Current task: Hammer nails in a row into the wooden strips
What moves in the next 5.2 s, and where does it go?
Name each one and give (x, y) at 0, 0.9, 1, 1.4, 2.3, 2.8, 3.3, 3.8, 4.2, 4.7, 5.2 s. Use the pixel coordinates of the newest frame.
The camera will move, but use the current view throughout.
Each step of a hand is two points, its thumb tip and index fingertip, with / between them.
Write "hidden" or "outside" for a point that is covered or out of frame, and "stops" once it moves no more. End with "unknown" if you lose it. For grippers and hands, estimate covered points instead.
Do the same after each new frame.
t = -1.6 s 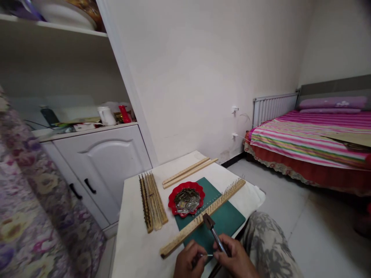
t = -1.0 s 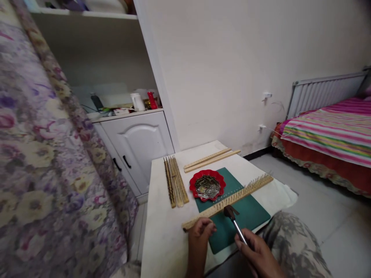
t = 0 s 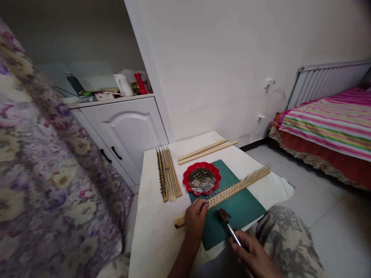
claw hammer with metal handle: (230, 228) (219, 211) (219, 211) (224, 221) hidden hidden (225, 228) (230, 219) (233, 219) (231, 222) (229, 227)
small metal nail: hidden hidden hidden hidden hidden hidden (202, 189) (214, 222) (227, 242) (207, 218) (203, 202)
left hand: (207, 204)/(210, 206) (206, 206)/(209, 209) (206, 206)/(209, 209) (207, 207)/(211, 207) (196, 190)/(198, 191) (198, 189)/(199, 191) (202, 192)/(204, 191) (211, 213)/(209, 214) (225, 239)/(222, 241) (208, 223)/(210, 224) (203, 202)/(205, 204)
right hand: (230, 242)/(234, 249) (219, 221)/(219, 225) (219, 221)/(219, 225) (227, 235)/(229, 242) unknown

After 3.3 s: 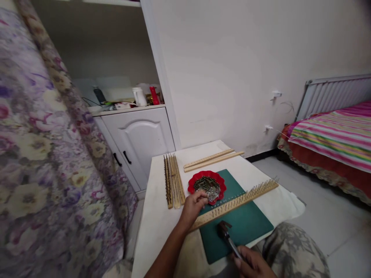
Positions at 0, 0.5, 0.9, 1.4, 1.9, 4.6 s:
claw hammer with metal handle: (230, 241) (235, 231) (238, 231) (236, 234) (234, 240) hidden
small metal nail: (208, 198) (218, 233) (232, 255) (211, 228) (208, 211) hidden
left hand: (207, 200)/(209, 200) (215, 222)/(213, 224) (229, 252)/(226, 254) (212, 233)/(214, 235) (208, 211)/(209, 213) (203, 224)/(203, 214)
right hand: (233, 258)/(236, 268) (232, 253)/(234, 253) (235, 254)/(237, 251) (235, 254)/(236, 257) (234, 259)/(237, 265) unknown

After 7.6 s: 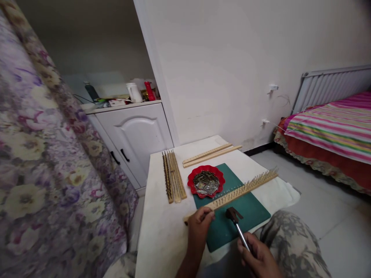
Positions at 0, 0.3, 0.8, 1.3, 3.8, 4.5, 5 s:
claw hammer with metal handle: (238, 227) (237, 230) (238, 230) (226, 208) (229, 230) stops
small metal nail: (213, 212) (212, 203) (213, 203) hidden hidden hidden hidden
left hand: (213, 213)/(214, 217) (212, 204)/(214, 207) (212, 205)/(215, 207) (212, 206)/(216, 208) (202, 194)/(205, 196) (205, 206)/(208, 209) (208, 204)/(209, 208)
right hand: (237, 244)/(240, 252) (236, 248)/(240, 254) (237, 247)/(241, 253) (229, 220)/(228, 225) (232, 243)/(235, 256) stops

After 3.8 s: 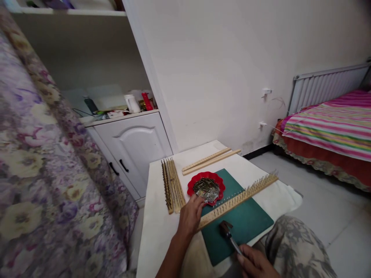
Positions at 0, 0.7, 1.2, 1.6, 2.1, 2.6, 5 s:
claw hammer with metal handle: (231, 240) (231, 240) (232, 239) (232, 240) (229, 234) (226, 229) hidden
left hand: (202, 203)/(206, 204) (206, 216)/(209, 218) (210, 212)/(211, 217) (210, 213)/(212, 216) (212, 213)/(213, 216) (211, 213)/(213, 217) (202, 197)/(204, 200)

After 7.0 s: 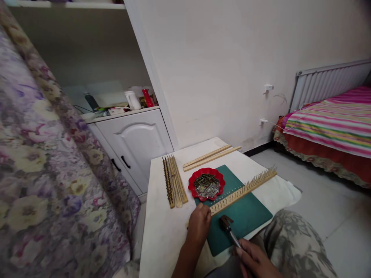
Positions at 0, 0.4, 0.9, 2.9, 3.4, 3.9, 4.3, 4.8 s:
claw hammer with metal handle: (231, 234) (232, 233) (225, 219) hidden hidden (231, 235) stops
small metal nail: hidden hidden hidden hidden hidden (208, 201) (208, 207) (209, 209)
left hand: (208, 213)/(211, 218) (213, 213)/(214, 217) (212, 214)/(214, 218) (204, 193)/(207, 196) (201, 195)/(204, 198) (207, 204)/(208, 204) (208, 208)/(208, 211) (209, 211)/(211, 213)
right hand: (234, 247)/(240, 261) (234, 247)/(238, 260) (227, 232)/(234, 246) unknown

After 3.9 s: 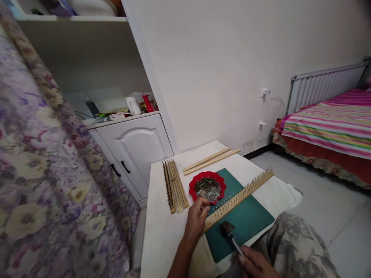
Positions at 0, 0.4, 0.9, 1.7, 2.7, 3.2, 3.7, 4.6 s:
claw hammer with metal handle: (233, 239) (233, 240) (234, 240) (216, 220) hidden hidden hidden (231, 241)
small metal nail: (209, 205) (209, 211) (211, 214) hidden hidden hidden hidden hidden
left hand: (208, 208)/(209, 208) (209, 213)/(209, 215) (210, 216)/(212, 217) (209, 217)/(212, 218) (204, 202)/(208, 202) (206, 195)/(206, 200) (205, 195)/(206, 198) (205, 223)/(206, 228)
right hand: (238, 255)/(238, 268) (237, 254)/(241, 269) (238, 256)/(240, 269) (217, 228)/(222, 239) unknown

